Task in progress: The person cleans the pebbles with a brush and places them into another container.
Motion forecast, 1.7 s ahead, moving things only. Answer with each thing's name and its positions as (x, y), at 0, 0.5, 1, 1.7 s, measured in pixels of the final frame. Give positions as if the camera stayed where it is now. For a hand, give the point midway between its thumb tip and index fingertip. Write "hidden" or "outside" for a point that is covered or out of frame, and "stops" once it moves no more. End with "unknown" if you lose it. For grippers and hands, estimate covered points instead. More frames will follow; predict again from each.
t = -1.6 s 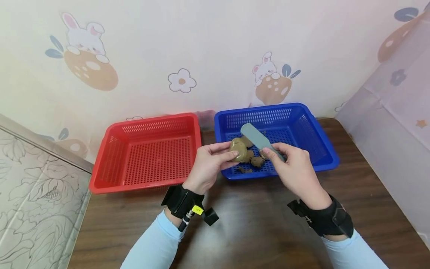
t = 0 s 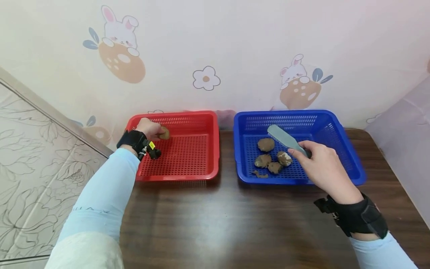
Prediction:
gray-green brush: (288, 141) (288, 139) (288, 138) (296, 135)
smooth yellow-brown pebble: (164, 133) (173, 141) (170, 143) hidden
left hand: (169, 131) (177, 137) (175, 142) (216, 104)

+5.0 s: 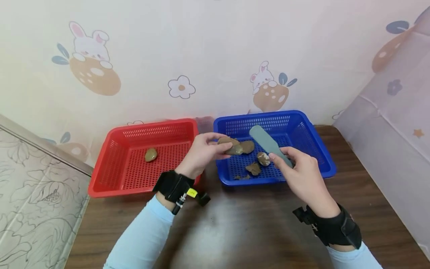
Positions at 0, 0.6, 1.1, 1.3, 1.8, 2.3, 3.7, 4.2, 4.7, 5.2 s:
gray-green brush: (269, 145) (252, 158) (255, 154) (253, 157) (254, 156) (254, 153) (254, 153) (264, 146) (257, 150) (264, 146)
olive-brown oval pebble: (231, 146) (230, 155) (232, 152) (229, 148) (230, 148) (229, 149) (227, 150) (229, 149) (233, 152) (231, 149)
right hand: (281, 156) (266, 162) (266, 160) (266, 162) (267, 161) (267, 159) (267, 160) (275, 155) (270, 158) (276, 156)

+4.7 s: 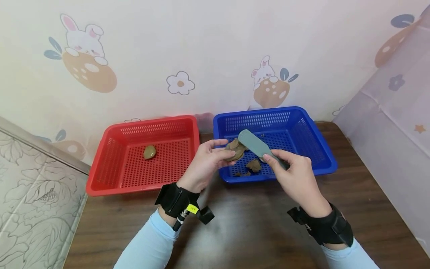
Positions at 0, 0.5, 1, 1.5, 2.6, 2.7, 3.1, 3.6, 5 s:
left hand: (239, 146) (235, 143) (236, 143) (239, 146) (242, 145) (241, 145) (237, 141) (237, 139) (234, 135)

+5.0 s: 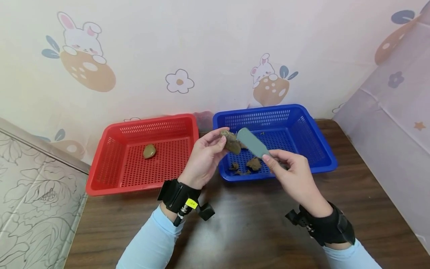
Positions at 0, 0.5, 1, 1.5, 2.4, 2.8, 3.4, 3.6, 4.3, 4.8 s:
right hand: (272, 157) (269, 157) (264, 155) (263, 158) (268, 155) (267, 154) (270, 155) (271, 153) (270, 152) (267, 152)

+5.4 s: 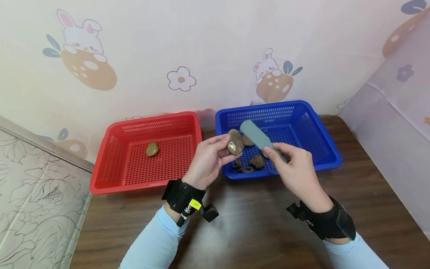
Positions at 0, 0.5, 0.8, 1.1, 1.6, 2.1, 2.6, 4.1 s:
gray-green brush: (261, 139) (250, 150) (260, 139) (259, 140) (248, 151) (258, 138) (253, 138) (258, 137)
right hand: (271, 150) (266, 154) (269, 151) (269, 152) (264, 156) (266, 149) (264, 148) (268, 147)

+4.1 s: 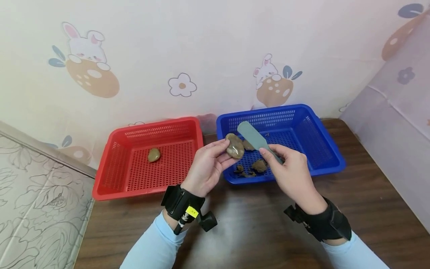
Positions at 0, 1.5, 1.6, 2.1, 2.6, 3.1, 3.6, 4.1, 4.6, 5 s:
gray-green brush: (258, 140) (249, 149) (253, 143) (261, 138) (264, 135) (262, 136) (262, 132) (259, 133) (258, 130) (260, 130)
olive-brown oval pebble: (234, 146) (228, 142) (231, 140) (230, 140) (184, 125) (169, 132) (168, 140) (169, 147) stops
left hand: (236, 139) (233, 134) (233, 134) (228, 132) (184, 116) (173, 122) (175, 132) (177, 141) (177, 144) (170, 141)
right hand: (268, 151) (264, 156) (265, 153) (271, 148) (274, 143) (271, 145) (271, 140) (269, 141) (268, 138) (271, 135)

